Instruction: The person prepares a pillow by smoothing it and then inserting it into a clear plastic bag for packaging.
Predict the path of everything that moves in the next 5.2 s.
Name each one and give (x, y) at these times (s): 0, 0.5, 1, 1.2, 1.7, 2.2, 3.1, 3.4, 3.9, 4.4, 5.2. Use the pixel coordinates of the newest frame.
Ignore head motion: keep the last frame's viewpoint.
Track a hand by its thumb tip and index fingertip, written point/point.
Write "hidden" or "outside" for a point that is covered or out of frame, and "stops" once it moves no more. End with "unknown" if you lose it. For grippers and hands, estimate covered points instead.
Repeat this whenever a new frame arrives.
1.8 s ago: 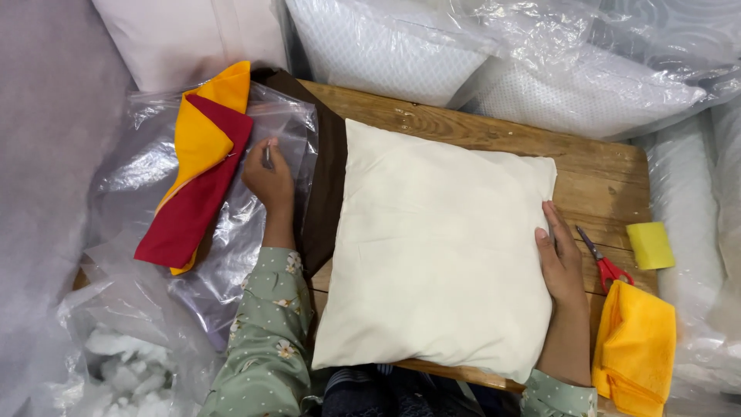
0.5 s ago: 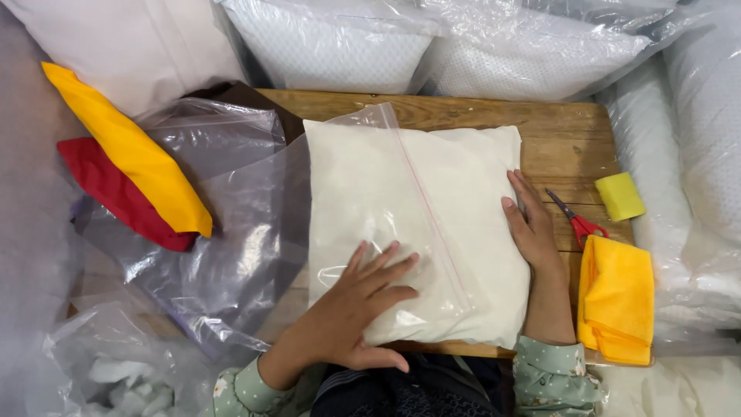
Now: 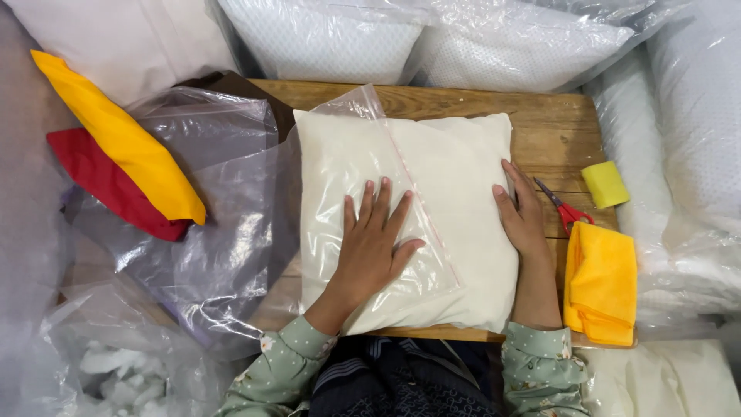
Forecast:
cream pillow: (408, 222) (419, 228) (464, 223) (476, 224) (476, 224) (476, 224) (476, 224) (470, 227) (504, 199) (467, 195) (437, 235)
clear plastic zip bag: (324, 220) (253, 243) (180, 153) (277, 153) (209, 222) (245, 225) (253, 228) (238, 215) (240, 219) (234, 226) (237, 230)
left hand: (421, 240)/(408, 196) (283, 215)/(292, 186) (92, 79)/(82, 115) (381, 227)/(417, 174) (366, 231)/(355, 203) (360, 228)/(365, 223) (360, 245)/(351, 241) (282, 220)/(294, 222) (343, 232)/(346, 204) (334, 243)/(340, 199) (354, 239)/(354, 200)
right hand: (497, 185)/(504, 160) (493, 197)/(527, 168) (566, 237)/(602, 210) (565, 255)/(596, 225) (445, 277)/(444, 257) (371, 259)/(368, 238) (376, 251)/(374, 249) (361, 282)/(369, 251) (460, 246)/(469, 207) (390, 223)/(372, 200) (367, 135)/(373, 93)

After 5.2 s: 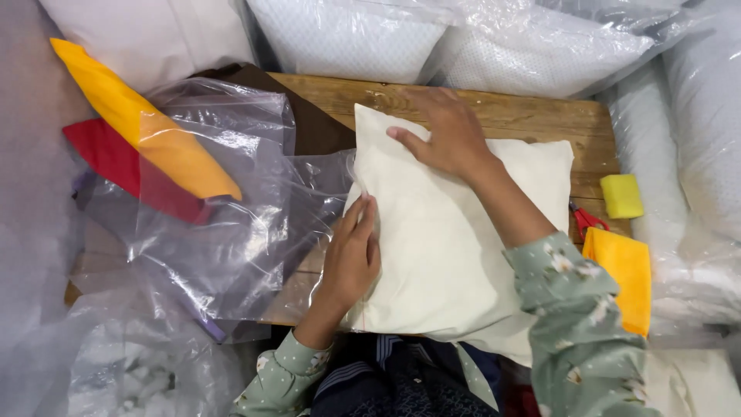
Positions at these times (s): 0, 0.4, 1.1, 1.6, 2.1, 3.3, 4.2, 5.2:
cream pillow: (457, 237) (456, 240) (480, 241) (490, 240) (458, 201) (408, 255) (433, 248) (468, 229)
clear plastic zip bag: (255, 226) (255, 226) (367, 149) (359, 144) (360, 111) (297, 166) (393, 152) (436, 137)
left hand: (371, 239)/(372, 200) (363, 224)/(361, 182) (373, 248)/(369, 224) (377, 236)/(373, 241) (349, 233)/(357, 245) (378, 203)/(381, 170) (451, 300)/(504, 295) (414, 223)/(384, 198)
right hand: (391, 135)/(398, 93) (378, 170)/(373, 145) (448, 139)/(473, 133) (413, 318)/(407, 248) (438, 211)/(417, 174) (393, 175)/(412, 138) (476, 195)/(516, 167) (418, 268)/(425, 236)

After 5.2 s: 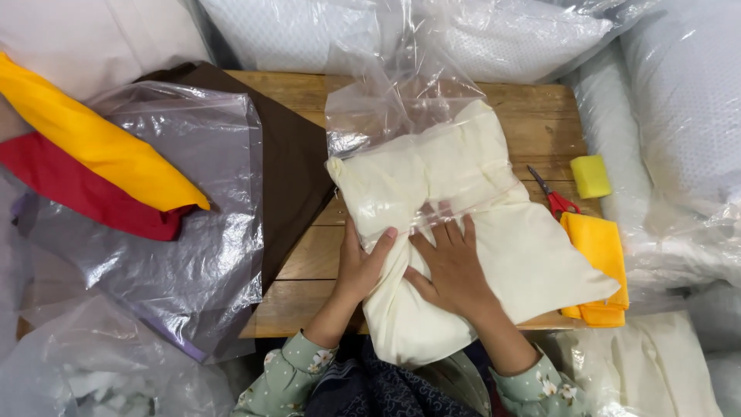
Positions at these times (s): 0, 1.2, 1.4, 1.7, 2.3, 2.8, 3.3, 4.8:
cream pillow: (452, 226) (437, 202) (437, 189) (438, 173) (428, 210) (420, 217) (396, 217) (419, 199)
clear plastic zip bag: (411, 133) (387, 110) (386, 115) (403, 109) (383, 138) (383, 140) (375, 140) (430, 140)
left hand: (396, 223)/(363, 198) (356, 213)/(347, 204) (358, 218)/(361, 212) (358, 232)/(363, 223) (349, 259)/(355, 241) (389, 295)/(380, 270) (470, 332)/(480, 236) (308, 228)/(311, 194)
right hand: (403, 267)/(407, 233) (371, 212)/(353, 156) (364, 181)/(358, 145) (403, 137)/(415, 111) (371, 182)/(405, 133) (522, 219)/(516, 197) (479, 196)/(471, 178) (492, 284)/(495, 266)

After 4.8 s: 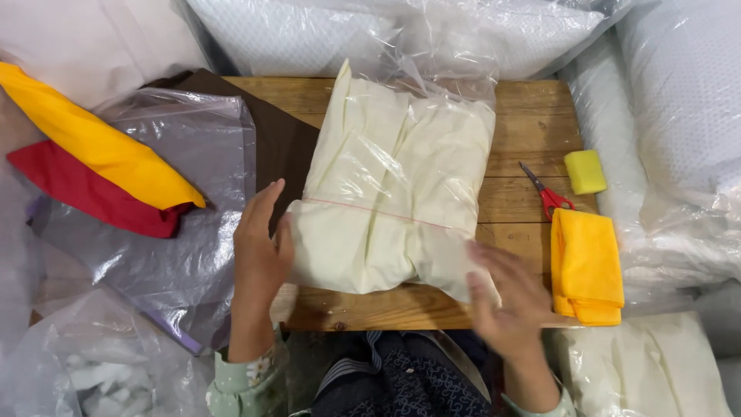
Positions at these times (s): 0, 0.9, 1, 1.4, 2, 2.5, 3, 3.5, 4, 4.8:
cream pillow: (394, 191) (410, 157) (404, 147) (399, 136) (374, 162) (354, 147) (366, 140) (385, 198) (378, 202) (359, 153)
clear plastic zip bag: (403, 133) (394, 107) (389, 111) (385, 123) (359, 149) (346, 141) (357, 134) (378, 173) (373, 187) (354, 172)
left hand: (289, 221)/(291, 188) (319, 201)/(326, 203) (321, 203)/(326, 207) (348, 231)/(354, 229) (391, 210)/(408, 192) (415, 182)/(432, 158) (439, 198)/(439, 199) (437, 283)/(444, 285) (390, 262)/(409, 248) (382, 273)/(396, 254)
right hand: (467, 274)/(468, 256) (375, 209)/(356, 181) (374, 188)/(362, 162) (400, 154)/(410, 125) (408, 252)/(420, 221) (385, 232)/(386, 212) (383, 205)/(387, 175) (387, 236)/(389, 211) (378, 208)/(371, 171) (332, 144)/(348, 90)

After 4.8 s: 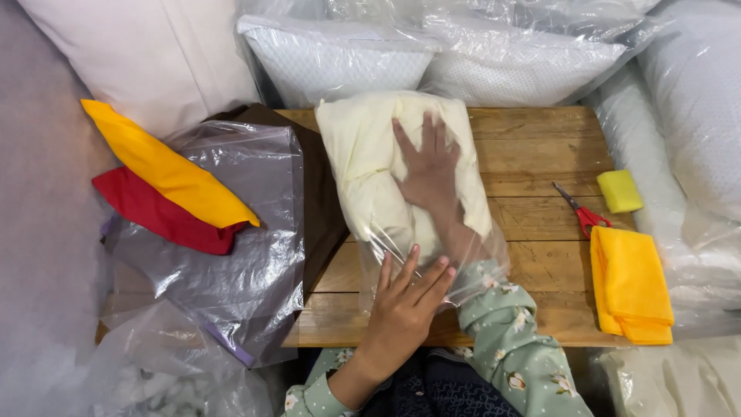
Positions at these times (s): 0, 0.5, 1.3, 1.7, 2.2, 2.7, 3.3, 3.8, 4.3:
cream pillow: (403, 180) (402, 187) (396, 195) (390, 199) (406, 210) (405, 211) (404, 173) (406, 211) (410, 213)
clear plastic zip bag: (408, 197) (403, 198) (397, 209) (389, 210) (406, 218) (405, 214) (406, 193) (412, 228) (415, 227)
left hand: (437, 293)/(454, 273) (380, 291)/(371, 233) (388, 216)/(374, 176) (389, 226)/(374, 183) (453, 310)/(479, 264) (493, 303)/(487, 301) (479, 301)/(483, 293) (432, 234)/(418, 180) (391, 203)/(387, 171)
right hand: (382, 171)/(396, 123) (386, 260)/(389, 216) (437, 274)/(436, 242) (438, 281)/(448, 238) (425, 264)/(430, 226) (389, 169)/(439, 130) (403, 131)/(424, 93) (383, 199)/(401, 154) (417, 263)/(426, 222)

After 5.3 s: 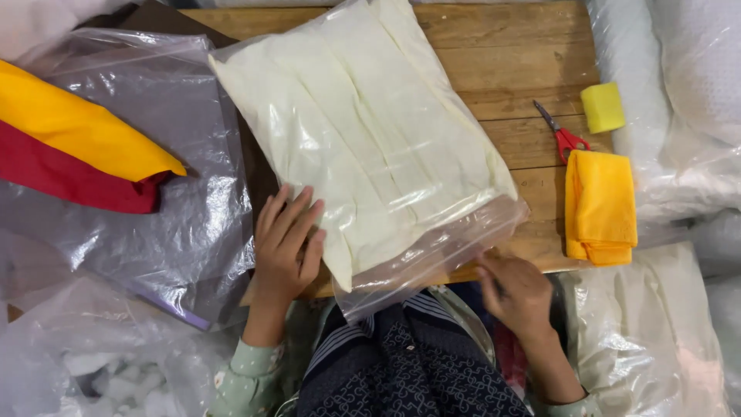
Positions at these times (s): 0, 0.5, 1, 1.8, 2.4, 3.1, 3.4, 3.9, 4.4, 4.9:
cream pillow: (365, 139) (365, 139) (361, 143) (360, 146) (365, 140) (370, 140) (366, 146) (369, 142) (381, 167) (350, 166)
clear plastic zip bag: (370, 153) (370, 153) (361, 154) (365, 153) (367, 152) (372, 151) (368, 156) (374, 155) (385, 180) (353, 174)
left hand: (322, 229)/(325, 202) (384, 109)/(371, 47) (385, 92)/(369, 44) (383, 97)/(366, 53) (389, 98)/(368, 54) (419, 284)/(414, 223) (355, 307)/(372, 283) (372, 318)/(381, 308) (417, 350)/(416, 341) (311, 341)/(296, 333)
right hand: (472, 271)/(476, 256) (524, 72)/(528, 4) (386, 78)/(372, 44) (383, 81)/(371, 53) (399, 111)/(391, 79) (451, 183)/(456, 144) (453, 195)/(465, 159) (396, 306)/(396, 293) (446, 319)/(429, 313) (470, 286)/(486, 269)

